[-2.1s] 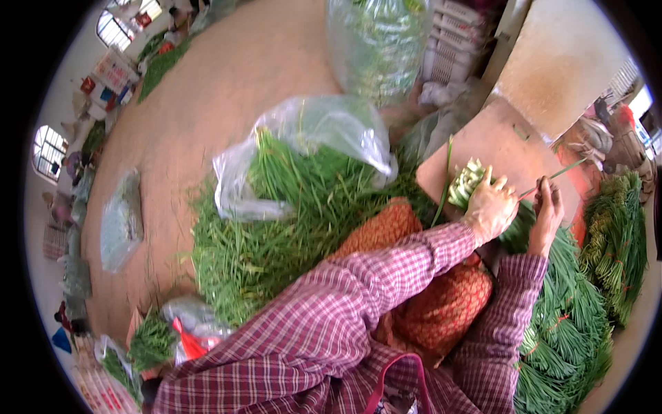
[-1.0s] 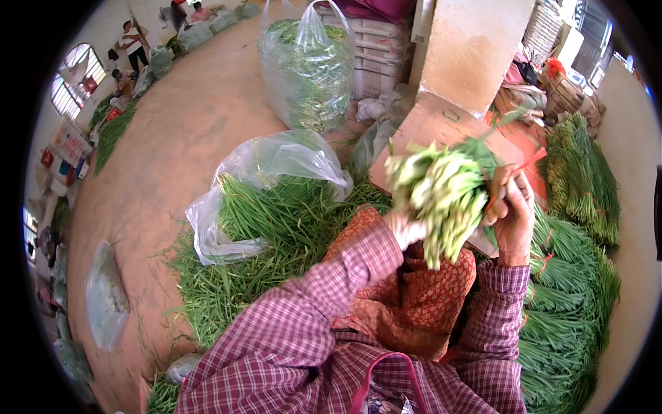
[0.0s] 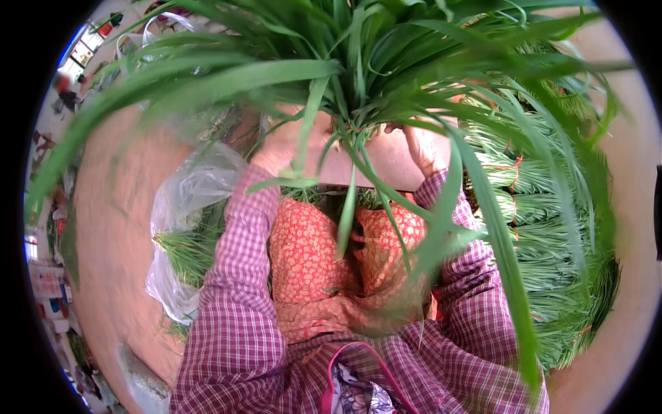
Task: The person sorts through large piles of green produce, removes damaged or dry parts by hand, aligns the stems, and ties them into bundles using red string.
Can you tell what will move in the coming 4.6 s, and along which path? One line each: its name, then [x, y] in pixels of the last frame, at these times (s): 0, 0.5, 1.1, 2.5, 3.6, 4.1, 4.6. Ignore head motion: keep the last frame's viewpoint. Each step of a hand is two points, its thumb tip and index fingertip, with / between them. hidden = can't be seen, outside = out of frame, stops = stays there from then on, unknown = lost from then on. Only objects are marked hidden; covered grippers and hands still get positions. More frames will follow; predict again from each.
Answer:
large bundle of garlic chives: [357, 72] [387, 37] [438, 117] [419, 122] [419, 122] [419, 122] [409, 121]
red string: [372, 125] [387, 96] [390, 141] [367, 108] [358, 102] [368, 109] [370, 114]
left hand: [332, 119]/[323, 102] [393, 35]/[382, 20] [373, 180]/[363, 106] [371, 137]/[363, 128] [357, 127]/[350, 118] [383, 142]/[376, 132] [325, 131]/[321, 133]
right hand: [401, 107]/[393, 107] [424, 92]/[412, 86] [400, 123]/[394, 128] [372, 66]/[366, 67] [363, 63]/[356, 67] [365, 70]/[360, 69] [368, 67]/[362, 69]

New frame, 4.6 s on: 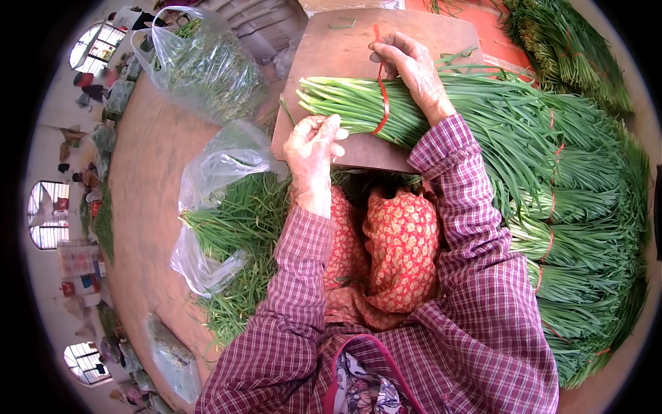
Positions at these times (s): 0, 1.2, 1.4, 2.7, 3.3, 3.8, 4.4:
large bundle of garlic chives: [424, 107] [450, 114] [448, 120] [484, 130] [563, 93] [582, 158] [593, 292]
red string: [385, 98] [391, 93] [395, 102] [427, 140] [484, 136] [478, 236] [500, 326]
left hand: [334, 119]/[331, 121] [370, 140]/[365, 81] [375, 155]/[368, 86] [425, 146]/[439, 114] [514, 105]/[514, 87] [531, 156]/[541, 138] [572, 320]/[579, 268]
right hand: [377, 46]/[373, 48] [415, 43]/[408, 46] [415, 55]/[407, 56] [435, 197]/[428, 186] [563, 134]/[564, 100] [498, 242]/[593, 205] [526, 318]/[580, 280]

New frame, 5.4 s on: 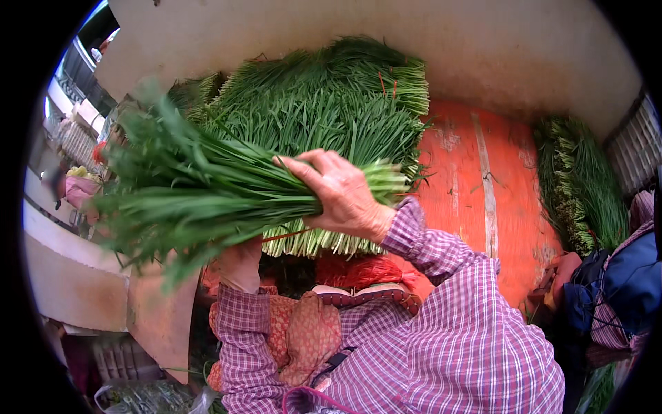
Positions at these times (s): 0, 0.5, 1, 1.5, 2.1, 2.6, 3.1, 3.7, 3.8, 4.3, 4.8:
large bundle of garlic chives: [243, 191] [348, 16] hidden hidden hidden hidden hidden hidden hidden hidden hidden
red string: [295, 234] [407, 21] hidden hidden hidden hidden hidden hidden hidden hidden hidden
red string: hidden hidden hidden hidden hidden [320, 275] [203, 264] [177, 293] stops
left hand: [209, 217]/[223, 189] [141, 223]/[158, 198] [172, 379]/[172, 363] outside outside outside outside outside outside outside outside
right hand: [300, 211]/[283, 154] [350, 27]/outside [231, 238]/[228, 239] [312, 272]/[309, 273] [333, 272]/[330, 266] [272, 277]/[273, 274] [146, 252]/[148, 247] [167, 386]/[164, 384] [182, 394]/[179, 395] outside outside

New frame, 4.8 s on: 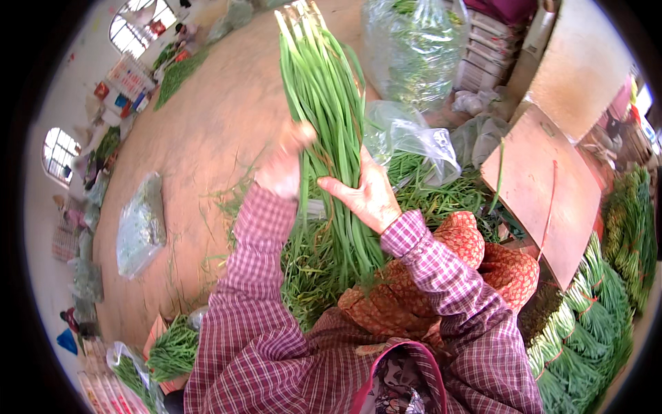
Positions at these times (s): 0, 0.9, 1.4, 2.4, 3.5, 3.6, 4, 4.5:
handful of garlic chives: [331, 135] [344, 169] [317, 185] [349, 183] [341, 154] [346, 152] [353, 158] [332, 148]
left hand: [314, 126]/[338, 97] [358, 215]/[366, 167] [318, 230]/[338, 181] [344, 224]/[353, 192] [321, 176]/[331, 135] [327, 178]/[336, 139] [343, 181]/[350, 141] [319, 171]/[322, 135]
right hand: [325, 182]/[345, 142] [416, 123]/[418, 117] [497, 123]/[493, 110] [399, 163]/[417, 118] [439, 175]/[441, 158] [424, 175]/[423, 160] [427, 158]/[435, 151] [508, 184]/[498, 174]

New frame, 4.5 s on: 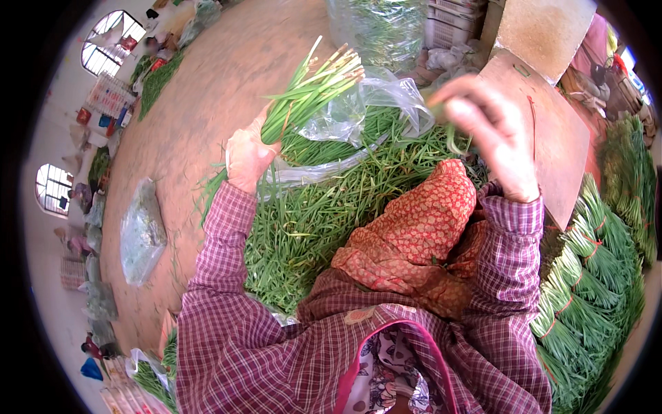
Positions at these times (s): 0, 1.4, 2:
left hand: [279, 135]/[275, 101] [260, 127]/[262, 92] [270, 114]/[292, 76]
right hand: [447, 98]/[436, 92] [449, 110]/[438, 99] [368, 90]/[363, 83]

